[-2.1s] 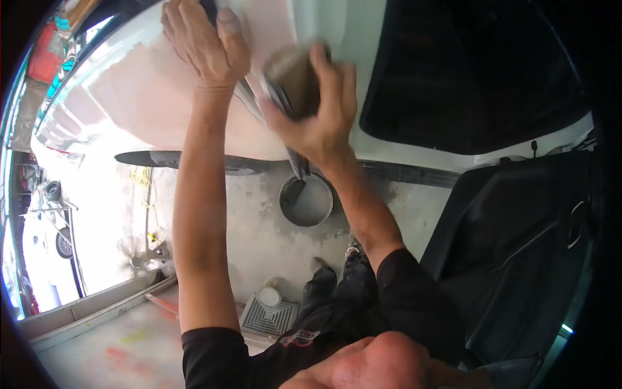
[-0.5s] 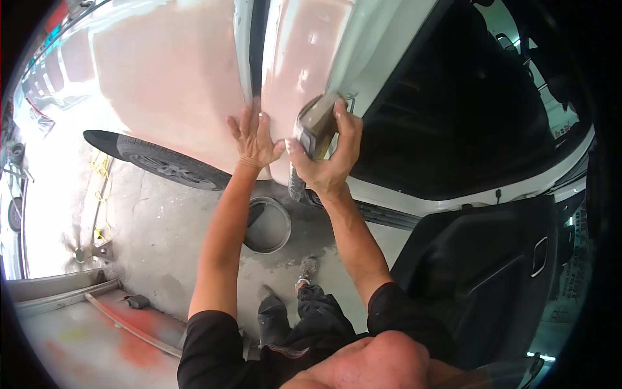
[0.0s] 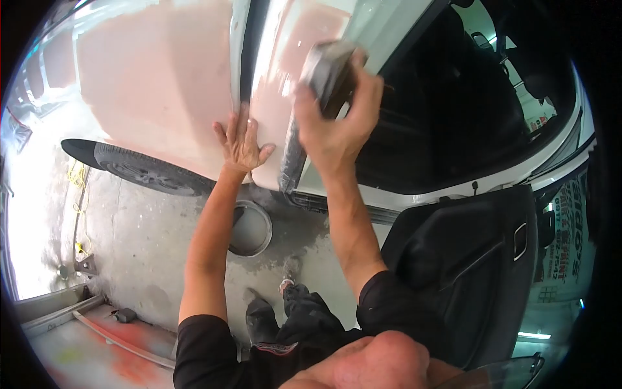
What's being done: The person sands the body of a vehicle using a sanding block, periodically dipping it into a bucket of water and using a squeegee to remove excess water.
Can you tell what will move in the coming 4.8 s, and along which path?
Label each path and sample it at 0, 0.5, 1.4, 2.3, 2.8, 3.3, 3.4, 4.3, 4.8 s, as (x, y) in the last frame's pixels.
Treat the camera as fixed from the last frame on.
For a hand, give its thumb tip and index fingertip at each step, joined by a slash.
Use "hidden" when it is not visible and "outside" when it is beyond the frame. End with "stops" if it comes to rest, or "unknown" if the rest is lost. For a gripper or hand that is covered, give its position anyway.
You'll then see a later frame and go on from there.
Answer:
long sanding block with grey sandpaper: (313, 102) (315, 104) (302, 135) (302, 135) (301, 142) (304, 196) (306, 210) (304, 149) (299, 156)
left hand: (273, 147)/(250, 115) (271, 146)/(250, 115) (270, 146)/(249, 115) (268, 141)/(245, 117) (265, 142)/(243, 116) (278, 152)/(244, 116) (293, 154)/(243, 114) outside outside
right hand: (292, 92)/(352, 52) (295, 82)/(358, 48) (276, 132)/(334, 95) (279, 127)/(335, 91) (277, 132)/(333, 97) (288, 194)/(322, 158) (294, 210)/(321, 176) (279, 150)/(331, 111) (272, 154)/(325, 119)

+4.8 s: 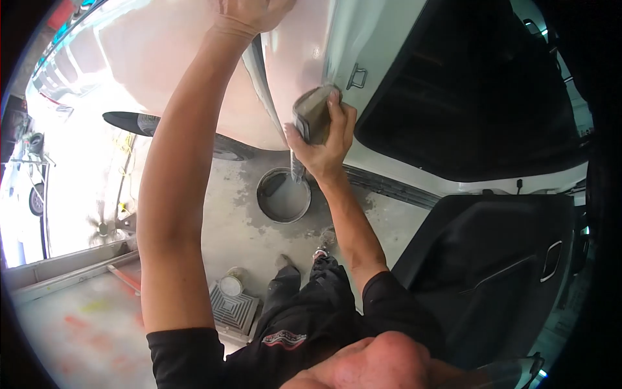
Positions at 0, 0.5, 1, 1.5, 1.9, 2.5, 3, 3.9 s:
long sanding block with grey sandpaper: (309, 124) (309, 96) (308, 109) (306, 101) (306, 108) (306, 125) (314, 80) (308, 85)
right hand: (284, 122)/(335, 86) (291, 89)/(337, 52) (294, 99)/(334, 66) (290, 96)/(335, 60) (286, 101)/(332, 68) (285, 125)/(329, 91) (294, 72)/(346, 26) (283, 83)/(343, 39)

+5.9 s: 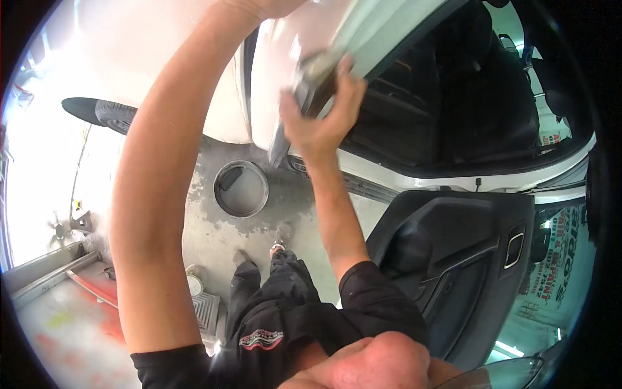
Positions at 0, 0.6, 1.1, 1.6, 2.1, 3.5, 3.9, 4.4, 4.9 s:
long sanding block with grey sandpaper: (307, 97) (312, 82) (294, 122) (281, 217) (296, 215) (307, 96) (297, 129) (303, 105) (289, 134)
left hand: outside outside outside (335, 39)/outside (310, 86)/(255, 49) outside outside outside outside
right hand: (283, 104)/(338, 67) (280, 83)/(354, 49) (269, 117)/(328, 85) (274, 206)/(292, 183) (293, 201)/(307, 186) (273, 100)/(344, 61) (272, 127)/(324, 95) (273, 117)/(334, 79) (266, 139)/(315, 107)

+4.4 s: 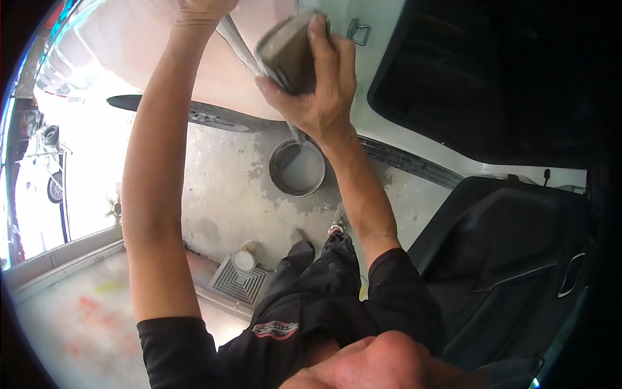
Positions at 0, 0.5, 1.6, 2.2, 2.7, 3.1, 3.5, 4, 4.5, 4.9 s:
long sanding block with grey sandpaper: (290, 68) (302, 105) (343, 174) (343, 188) (336, 183) (335, 180) (340, 174) (317, 138) (312, 135) (312, 138)
right hand: (263, 88)/(316, 29) (282, 113)/(324, 70) (347, 165)/(355, 150) (344, 176)/(349, 164) (335, 170)/(345, 158) (332, 171)/(342, 157) (335, 168)/(344, 152) (306, 134)/(326, 116) (297, 133)/(323, 110) (297, 132)/(323, 111)

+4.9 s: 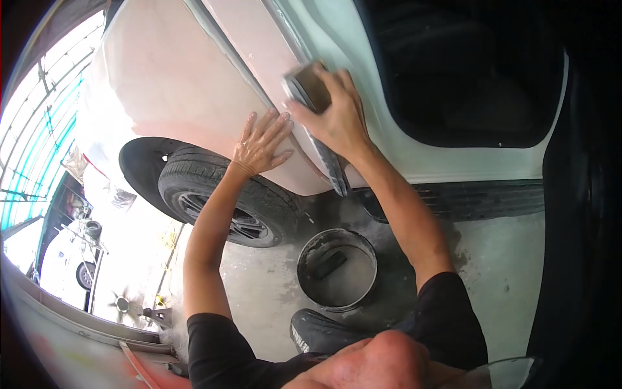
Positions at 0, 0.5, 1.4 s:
long sanding block with grey sandpaper: (313, 115) (320, 130) (267, 30)
right hand: (283, 98)/(308, 58) (292, 106)/(316, 68) outside

